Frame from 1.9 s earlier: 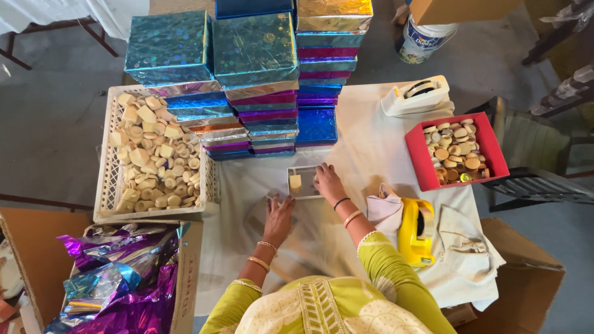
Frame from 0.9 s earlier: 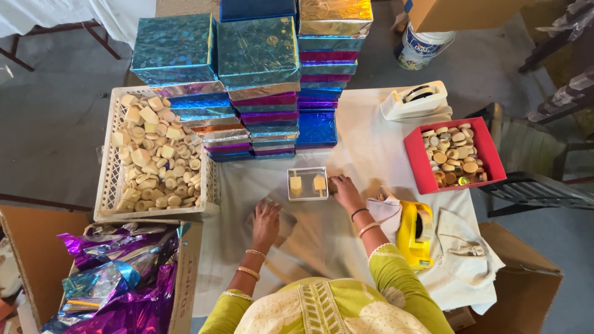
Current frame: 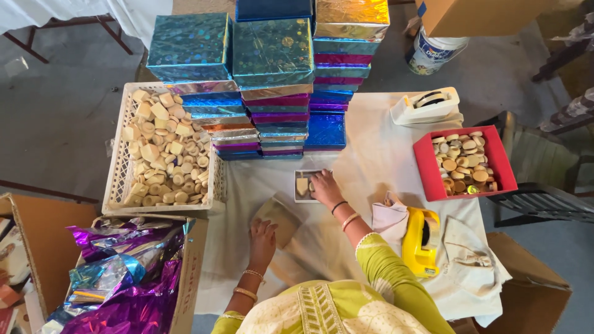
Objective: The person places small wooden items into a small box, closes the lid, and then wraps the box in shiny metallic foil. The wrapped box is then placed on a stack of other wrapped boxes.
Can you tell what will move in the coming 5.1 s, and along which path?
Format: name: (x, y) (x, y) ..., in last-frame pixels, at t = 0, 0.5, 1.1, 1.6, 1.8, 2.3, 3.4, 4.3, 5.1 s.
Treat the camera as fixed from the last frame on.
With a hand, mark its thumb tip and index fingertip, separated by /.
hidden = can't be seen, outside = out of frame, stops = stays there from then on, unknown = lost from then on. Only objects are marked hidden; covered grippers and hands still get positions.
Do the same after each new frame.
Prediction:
small white cardboard box: (311, 186) (311, 186) (311, 186) (311, 186) (311, 186) (317, 186) (325, 189) (305, 194) (305, 194)
cream box lid with floral motif: (277, 221) (277, 220) (310, 243) (311, 199) (312, 186) (316, 186) (325, 188) (305, 193) (305, 193)
purple and silver foil sheet: (144, 302) (144, 302) (144, 302) (144, 302) (144, 302) (144, 302) (144, 302) (144, 302) (151, 313)
crumpled blue and silver foil: (104, 280) (104, 280) (104, 280) (104, 280) (104, 280) (104, 280) (104, 280) (100, 312) (106, 317)
left hand: (273, 234)/(276, 225) (284, 245)/(282, 235) (300, 258)/(305, 250) (298, 201)/(288, 185) (300, 183)/(287, 165) (303, 179)/(301, 167) (327, 201)/(318, 176) (144, 270)/(122, 264) (172, 272)/(167, 282)
right hand: (313, 192)/(314, 183) (313, 194)/(312, 181) (310, 255)/(308, 232) (330, 200)/(332, 196) (331, 184)/(335, 180) (330, 178)/(335, 169) (338, 175)/(335, 169) (355, 214)/(358, 209) (263, 229)/(261, 227)

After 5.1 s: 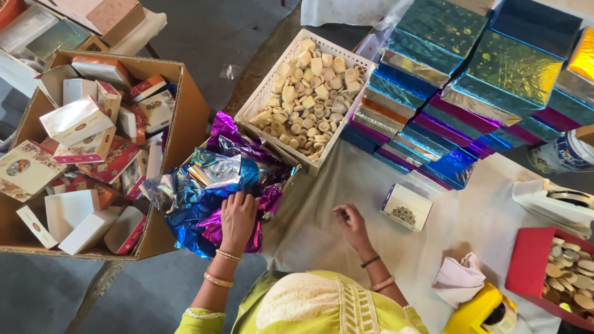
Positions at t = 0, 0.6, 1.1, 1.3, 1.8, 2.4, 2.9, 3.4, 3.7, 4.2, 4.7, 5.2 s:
purple and silver foil sheet: (243, 221) (243, 221) (248, 227) (249, 226) (249, 228) (258, 227) (251, 226) (298, 180) (300, 182) (315, 190) (336, 209) (352, 223)
purple and silver foil sheet: hidden hidden hidden hidden hidden (241, 257) (246, 253) (250, 248) (249, 247) (245, 211) (249, 176) (231, 192)
crumpled blue and silver foil: (193, 202) (193, 202) (193, 202) (194, 196) (194, 199) (195, 198) (194, 198) (199, 197) (197, 188) stops
left hand: (260, 199)/(251, 204) (259, 214)/(256, 206) (251, 216)/(251, 207) (236, 207)/(238, 206) (235, 208)/(238, 203) (240, 207)/(241, 206) (228, 197)/(245, 204) (246, 215)/(238, 204) (253, 234)/(249, 210) (232, 202)/(234, 199) (256, 194)/(261, 188) (231, 193)/(237, 189)
right hand: (338, 213)/(337, 210) (276, 223)/(266, 201) (265, 219)/(266, 212) (267, 217)/(264, 207) (281, 203)/(277, 198) (291, 203)/(285, 192) (280, 205)/(277, 202) (330, 181)/(325, 174) (333, 186)/(327, 179) (351, 198)/(346, 191) (376, 220)/(370, 213) (393, 237)/(389, 227)

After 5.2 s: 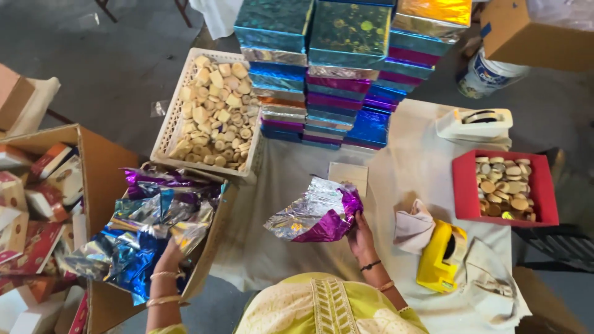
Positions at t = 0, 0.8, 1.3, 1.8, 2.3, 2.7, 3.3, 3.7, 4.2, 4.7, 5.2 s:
purple and silver foil sheet: (316, 213) (335, 224) (328, 220) (320, 225) (272, 246) (245, 237) (246, 237) (262, 238) (288, 248) (229, 242) (230, 249)
purple and silver foil sheet: (192, 230) (187, 226) (190, 219) (181, 225) (196, 210) (192, 216) (192, 216) (192, 216) (192, 216) (192, 216) (184, 200)
brown tape roll: hidden hidden hidden hidden hidden (185, 244) (145, 219) (155, 212) (151, 214) (157, 214) (145, 231)
left hand: (193, 230)/(198, 224) (191, 231)/(199, 218) (196, 212)/(193, 204) (176, 242)/(176, 232) (211, 230)/(210, 224) (199, 260)/(192, 249) (165, 232)/(158, 235) (176, 225)/(170, 219) (182, 223)/(164, 224) (183, 225)/(169, 224) (178, 235)/(168, 241)
right hand: (358, 211)/(353, 204) (373, 219)/(368, 210) (370, 217)/(364, 209) (359, 214)/(354, 206) (255, 218)/(236, 196) (230, 229)/(212, 204) (228, 223)/(213, 203) (257, 226)/(240, 202) (294, 224)/(289, 209) (212, 238)/(195, 219) (208, 232)/(195, 210)

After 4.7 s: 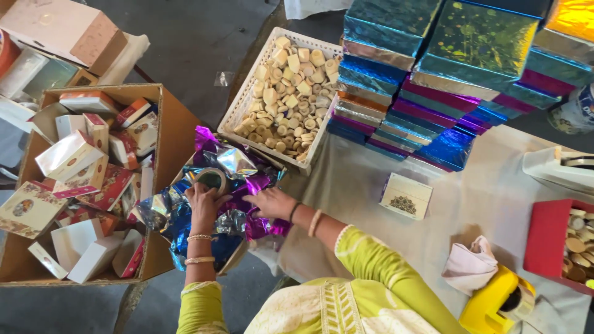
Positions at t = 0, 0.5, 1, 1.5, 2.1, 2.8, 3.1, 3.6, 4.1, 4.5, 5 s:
purple and silver foil sheet: (267, 225) (265, 232) (267, 229) (303, 205) (377, 223) (370, 243) (364, 233) (362, 228) (375, 223) (377, 222) (364, 226)
purple and silver foil sheet: (245, 190) (238, 177) (241, 183) stops
brown tape roll: (210, 183) (202, 197) (224, 192) (221, 192) stops
left hand: (229, 198)/(217, 195) (227, 208)/(216, 211) (238, 205)/(233, 201) (258, 196)/(253, 189) (354, 203)/(358, 199) (377, 250)/(386, 215) (364, 210)/(364, 212) (335, 205)/(341, 199) (371, 223)/(378, 196) (378, 233)/(389, 205) (353, 194)/(354, 187)
right hand: (253, 217)/(241, 196) (249, 211)/(241, 187) (250, 205)/(246, 188) (323, 182)/(320, 177) (413, 223)/(413, 216) (399, 224)/(400, 222) (379, 230)/(400, 214) (403, 218)/(402, 213) (391, 206)/(395, 196) (392, 209)/(398, 196) (394, 216)/(399, 206)

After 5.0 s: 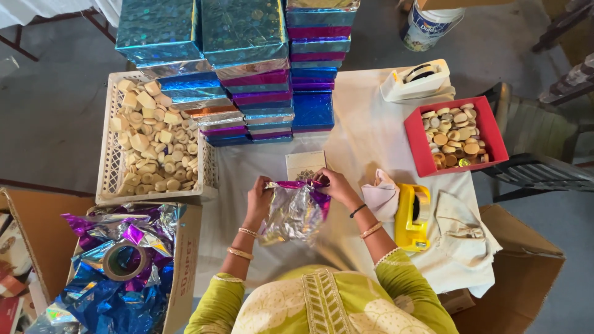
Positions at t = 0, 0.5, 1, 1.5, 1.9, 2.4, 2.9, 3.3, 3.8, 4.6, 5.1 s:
purple and silver foil sheet: (295, 212) (305, 222) (299, 228) (311, 226) (304, 225) (307, 221) (304, 215) (304, 213) (315, 216) (296, 223) (286, 227)
left hand: (272, 188)/(270, 181) (273, 195)/(271, 193) (284, 209)/(284, 190) (280, 196)/(278, 197) (275, 198)/(274, 200) (286, 205)/(291, 192) (299, 212)/(302, 196) (301, 211)/(301, 197) (303, 215)/(298, 193) (310, 223)/(300, 199) (309, 228)/(314, 207)
right hand: (316, 189)/(316, 178) (333, 189)/(331, 184) (318, 232)/(310, 216) (343, 193)/(340, 189) (338, 191)/(335, 189) (326, 193)/(330, 187) (325, 191)/(330, 190) (328, 190)/(332, 190) (336, 189)/(347, 178) (319, 163)/(333, 153) (310, 171)/(315, 159)

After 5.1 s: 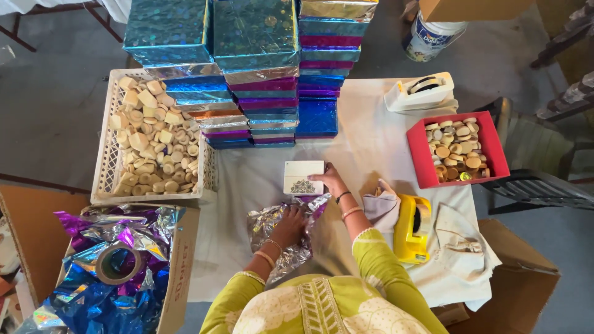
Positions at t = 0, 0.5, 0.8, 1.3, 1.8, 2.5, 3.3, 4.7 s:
small white cardboard box: (303, 178) (329, 181) (323, 199) (309, 216) (315, 202) (311, 199) (307, 198) (314, 196)
cream box lid with floral motif: (303, 177) (328, 180) (321, 200) hidden hidden hidden hidden hidden
purple and silver foil sheet: (283, 234) (295, 208) (292, 207) (298, 213) (304, 207) stops
left hand: (307, 235)/(312, 214) (316, 210)/(308, 186) (299, 186)/(288, 172) (301, 192)/(305, 173) (298, 185)/(292, 183) (285, 198)/(282, 188) (284, 218)/(281, 197) (311, 219)/(307, 190)
right hand: (308, 178)/(314, 166) (337, 185)/(352, 169) (323, 214)/(341, 199) (320, 229)/(319, 217) (311, 227)/(304, 214) (324, 218)/(329, 192) (318, 215)/(304, 186) (329, 190)/(340, 178)

